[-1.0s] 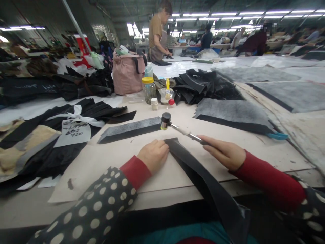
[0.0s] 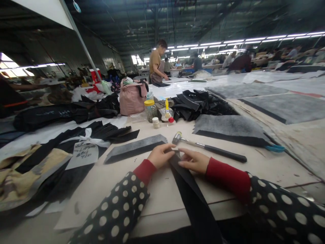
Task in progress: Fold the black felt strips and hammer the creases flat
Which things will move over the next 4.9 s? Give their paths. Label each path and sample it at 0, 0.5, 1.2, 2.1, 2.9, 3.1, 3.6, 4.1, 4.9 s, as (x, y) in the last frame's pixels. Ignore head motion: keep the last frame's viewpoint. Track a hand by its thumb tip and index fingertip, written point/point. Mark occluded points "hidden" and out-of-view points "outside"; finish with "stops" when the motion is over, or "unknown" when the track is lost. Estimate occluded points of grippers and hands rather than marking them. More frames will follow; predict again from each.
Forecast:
black felt strip: (190, 193) (187, 190) (188, 193) (186, 172) (187, 190) (189, 186) (181, 164) (177, 157) (174, 154)
yellow-handled glue brush: (167, 108) (167, 108) (167, 108) (167, 108) (167, 108) (167, 108) (166, 108) (166, 108) (171, 88)
left hand: (174, 152)/(176, 147) (172, 147)/(174, 146) (175, 151)/(176, 151) (175, 154)/(177, 155) (177, 163)/(175, 163) (165, 153)/(166, 154) (158, 162)/(161, 153) (153, 153)/(158, 153) (152, 152)/(156, 152)
right hand: (179, 163)/(176, 151) (176, 148)/(174, 150) (175, 149)/(178, 158) (176, 152)/(179, 159) (175, 157)/(172, 160) (180, 130)/(174, 130) (171, 112)/(164, 110) (169, 114)/(164, 112) (170, 82)/(172, 85)

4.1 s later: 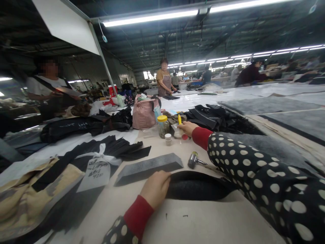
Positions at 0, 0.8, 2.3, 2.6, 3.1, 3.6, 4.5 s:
black felt strip: (197, 185) (193, 181) (190, 178) (193, 182) (199, 193) (201, 196) (203, 197)
yellow-handled glue brush: (180, 124) (186, 105) (197, 108) (238, 131) outside outside outside
left hand: (169, 178)/(174, 177) (167, 176)/(171, 175) (159, 178)/(161, 176) (165, 185)/(166, 182) (177, 208)/(177, 199) (181, 214)/(180, 204) (178, 215)/(181, 206)
right hand: (183, 130)/(178, 128) (186, 99)/(187, 101) (203, 101)/(200, 104) (244, 122)/(235, 124) outside/(287, 235) outside/(274, 241) outside

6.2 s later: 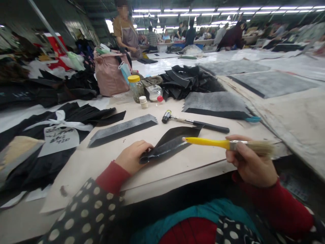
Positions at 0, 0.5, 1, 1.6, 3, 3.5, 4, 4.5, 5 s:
black felt strip: (171, 142) (172, 146) (174, 144) (174, 143) (134, 174) (152, 158) (145, 158) stops
yellow-handled glue brush: (229, 145) (223, 143) (228, 142) (232, 142) hidden (270, 124) (212, 89) (162, 88) (159, 87)
left hand: (152, 157)/(154, 151) (151, 158)/(155, 154) (153, 159)/(156, 155) (154, 159)/(156, 156) (124, 125)/(129, 120) (164, 125)/(165, 121) (142, 139)/(142, 135) (142, 138)/(145, 135) (141, 136)/(144, 134)
right hand: (239, 145)/(229, 140) (231, 140)/(223, 139) (229, 145)/(227, 139) (235, 141)/(229, 137) unknown

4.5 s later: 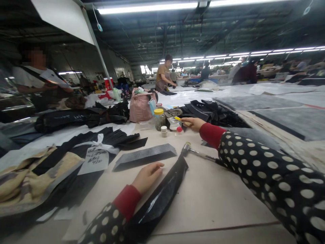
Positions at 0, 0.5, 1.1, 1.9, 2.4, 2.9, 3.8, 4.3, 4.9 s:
black felt strip: (162, 193) (162, 193) (161, 198) (173, 189) (187, 193) (186, 195) (182, 195) stops
left hand: (161, 170)/(164, 166) (161, 168)/(163, 164) (159, 175)/(160, 169) (172, 186)/(173, 173) (172, 186)/(182, 172) (189, 206)/(184, 189) (191, 223)/(185, 193) (174, 235)/(170, 196) (195, 235)/(182, 194)
right hand: (185, 125)/(180, 120) (192, 124)/(187, 115) (175, 168)/(169, 169) (189, 173)/(182, 174) (202, 183)/(190, 180) (195, 205)/(186, 190) (190, 219)/(184, 189) (204, 212)/(196, 185) (193, 221)/(183, 196)

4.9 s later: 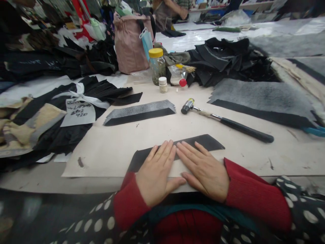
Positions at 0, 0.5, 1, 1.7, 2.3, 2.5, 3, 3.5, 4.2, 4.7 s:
black felt strip: (176, 150) (177, 149) (178, 151) (170, 144) (174, 152) (173, 149) (156, 144) (158, 139) (155, 143) (160, 141)
yellow-handled glue brush: (185, 68) (185, 68) (185, 68) (185, 68) (185, 68) (185, 68) (185, 68) (180, 61) (200, 33) (228, 117)
left hand: (184, 181)/(176, 149) (163, 189)/(161, 155) (141, 181)/(142, 156) (153, 143)/(153, 142) (159, 156)/(163, 144) (172, 156)/(174, 137) (180, 118)/(177, 107) (172, 117)/(174, 110) stops
right hand: (184, 170)/(177, 150) (199, 172)/(192, 148) (227, 162)/(215, 140) (217, 132)/(208, 130) (221, 142)/(210, 133) (220, 138)/(207, 131) (214, 90)/(205, 80) (180, 63)/(178, 60) (203, 21)/(202, 36) (235, 119)/(227, 111)

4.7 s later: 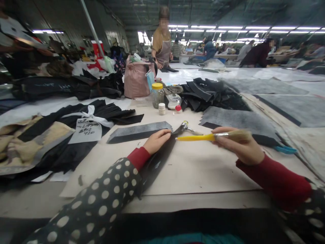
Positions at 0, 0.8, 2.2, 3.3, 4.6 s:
black felt strip: (159, 159) (160, 162) (160, 163) (161, 162) (160, 166)
yellow-handled glue brush: (213, 137) (196, 160) (191, 160) (185, 208) (196, 161)
right hand: (218, 138)/(212, 132) (204, 168)/(193, 162) (195, 157)/(191, 155) (197, 218)/(181, 211) (202, 173)/(190, 164)

